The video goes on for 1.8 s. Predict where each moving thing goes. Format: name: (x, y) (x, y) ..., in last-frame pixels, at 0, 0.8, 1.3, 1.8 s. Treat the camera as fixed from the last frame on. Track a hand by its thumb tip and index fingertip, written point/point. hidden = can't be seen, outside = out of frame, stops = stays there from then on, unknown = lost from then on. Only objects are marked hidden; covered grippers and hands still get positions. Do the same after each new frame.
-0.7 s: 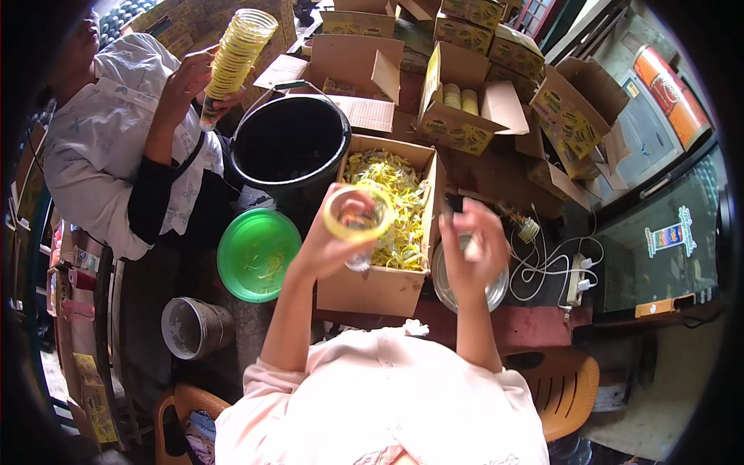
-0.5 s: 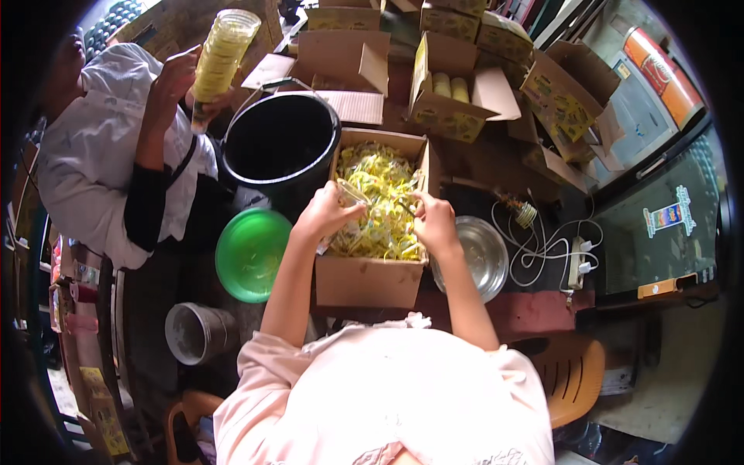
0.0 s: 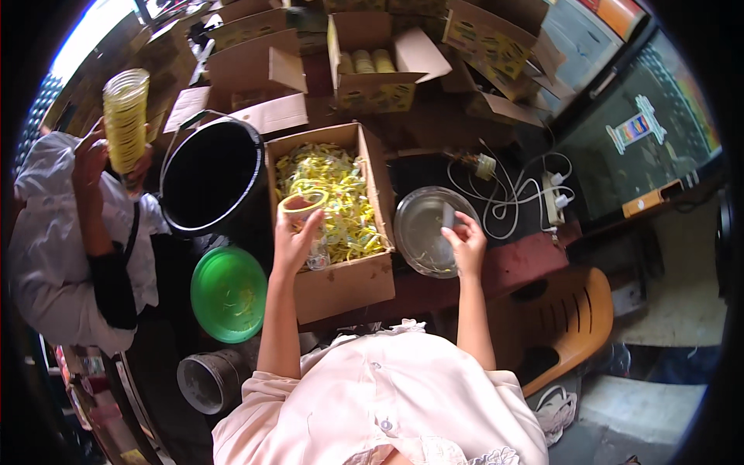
clear plastic cup with yellow rim: (306, 227) (357, 233) (344, 240) (312, 250)
small metal blade: (449, 216) (432, 243) hidden hidden
left hand: (321, 212)/(306, 201) (362, 217)/(345, 205) (346, 223)/(330, 212) (312, 235)/(298, 225)
right hand: (443, 231)/(455, 214) (436, 253)/(437, 234) (467, 239)/(458, 226) (468, 234)/(464, 210)

